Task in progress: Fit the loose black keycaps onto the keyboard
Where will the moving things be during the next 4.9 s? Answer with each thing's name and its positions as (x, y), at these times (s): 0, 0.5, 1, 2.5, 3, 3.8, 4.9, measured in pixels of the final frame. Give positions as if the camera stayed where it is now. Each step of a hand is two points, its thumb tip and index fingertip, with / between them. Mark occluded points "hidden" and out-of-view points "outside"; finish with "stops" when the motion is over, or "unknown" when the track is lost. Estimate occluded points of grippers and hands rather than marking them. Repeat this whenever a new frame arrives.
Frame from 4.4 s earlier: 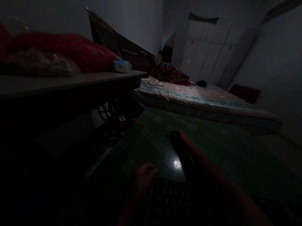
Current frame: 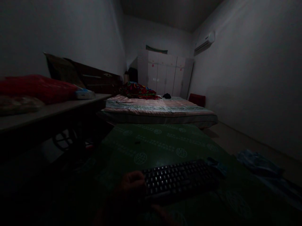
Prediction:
wire keycap puller: hidden hidden hidden hidden (151, 176) (148, 163) (145, 165)
left hand: (145, 182)/(142, 184) (146, 186)/(145, 186) (148, 198)/(148, 198) (149, 189)/(151, 189) (145, 179)/(146, 178) (140, 177)/(143, 175) (139, 177)/(145, 174)

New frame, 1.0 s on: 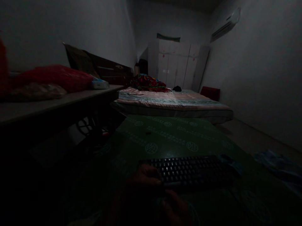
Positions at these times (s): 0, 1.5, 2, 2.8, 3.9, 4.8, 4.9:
wire keycap puller: hidden hidden (161, 165) (159, 152) (155, 154) stops
left hand: (159, 184)/(159, 185) (160, 177)/(161, 177) (156, 167)/(157, 166) (151, 164)/(153, 163) (150, 165)/(155, 162) (147, 166)/(152, 165) (147, 165)/(152, 165)

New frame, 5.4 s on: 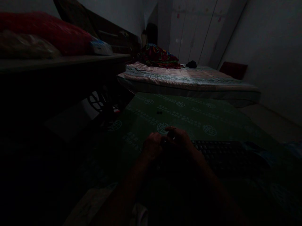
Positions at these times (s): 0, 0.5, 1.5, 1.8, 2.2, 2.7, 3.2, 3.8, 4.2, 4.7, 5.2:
wire keycap puller: (169, 134) (172, 131) (173, 130) (174, 130) (177, 129) (177, 128) (173, 129) (178, 128) (177, 127) (166, 133) (165, 134)
black keycap: hidden hidden hidden hidden hidden (163, 136) (161, 136) (161, 138) (170, 140) (163, 138) (162, 138)
left hand: (159, 143)/(164, 144) (162, 143)/(166, 140) (164, 143)/(168, 141) (164, 142)/(168, 140) (164, 140)/(167, 138) (163, 138)/(163, 136) (162, 140)/(164, 136) (161, 138)/(160, 136) (162, 140)/(159, 135) (161, 142)/(158, 138) (159, 142)/(157, 137)
right hand: (165, 137)/(163, 132) (164, 136)/(166, 138) (165, 135)/(167, 139) (167, 134)/(168, 138) (168, 132)/(169, 135) (165, 133)/(164, 135) (163, 134)/(161, 135) (166, 128)/(166, 130) (169, 126)/(171, 138) (162, 139)/(159, 140) (162, 140)/(159, 140)

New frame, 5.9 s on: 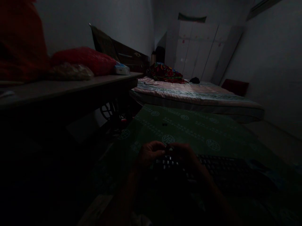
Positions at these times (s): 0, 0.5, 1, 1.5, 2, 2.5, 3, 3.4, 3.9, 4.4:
wire keycap puller: (169, 148) (171, 139) hidden hidden hidden hidden hidden hidden hidden (178, 124)
black keycap: (168, 149) (169, 140) (171, 125) stops
left hand: (166, 153)/(165, 148) (161, 146)/(159, 144) (154, 147)/(154, 148) (155, 148)/(156, 150) (156, 149)/(156, 150) (156, 148)/(156, 151) (156, 149)/(156, 151) (155, 149)/(156, 151) (156, 149)/(156, 151) (156, 146)/(156, 148)
right hand: (168, 153)/(166, 152) (170, 142)/(168, 142) (172, 127)/(170, 127) (170, 126)/(168, 127) (170, 126)/(168, 126) (170, 126)/(168, 126) (170, 126)/(168, 126) (170, 126)/(168, 125) (169, 126)/(168, 125) (176, 126)/(178, 131)

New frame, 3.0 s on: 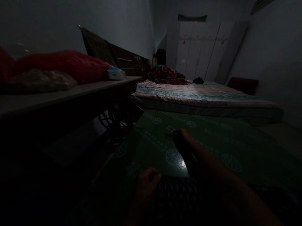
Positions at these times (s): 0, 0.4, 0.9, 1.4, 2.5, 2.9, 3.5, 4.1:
wire keycap puller: hidden hidden hidden (186, 137) hidden hidden (217, 215) (199, 188)
left hand: (159, 174)/(160, 176) (159, 174)/(160, 176) (160, 175)/(160, 176) (160, 172)/(160, 172) outside (193, 220)/(190, 214) (184, 188)/(180, 187) (183, 188)/(180, 187)
right hand: (176, 136)/(173, 136) (175, 136)/(173, 136) (175, 136)/(173, 135) (184, 140)/(186, 145) outside outside (235, 225)/(212, 198) (210, 188)/(201, 181)

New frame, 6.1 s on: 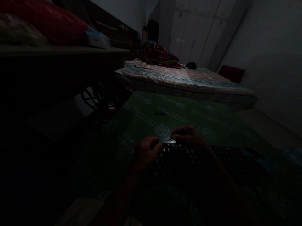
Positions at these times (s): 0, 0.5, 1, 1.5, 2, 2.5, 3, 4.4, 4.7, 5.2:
wire keycap puller: (173, 138) (170, 139) (172, 134) (174, 131) (174, 131) (173, 131) (171, 135) hidden (169, 135) (172, 131)
left hand: (162, 144)/(162, 144) (164, 147)/(169, 145) (163, 147)/(170, 143) (164, 147)/(170, 147) (164, 147)/(169, 147) (164, 147)/(169, 146) (164, 147)/(167, 148) (165, 148)/(168, 145) stops
right hand: (171, 137)/(172, 139) (167, 139)/(170, 143) (165, 139)/(169, 143) (168, 140)/(168, 143) (167, 140)/(168, 143) (165, 141)/(169, 145) (165, 142)/(169, 146) (162, 142)/(163, 141) (164, 140)/(168, 145) (166, 138)/(170, 144)

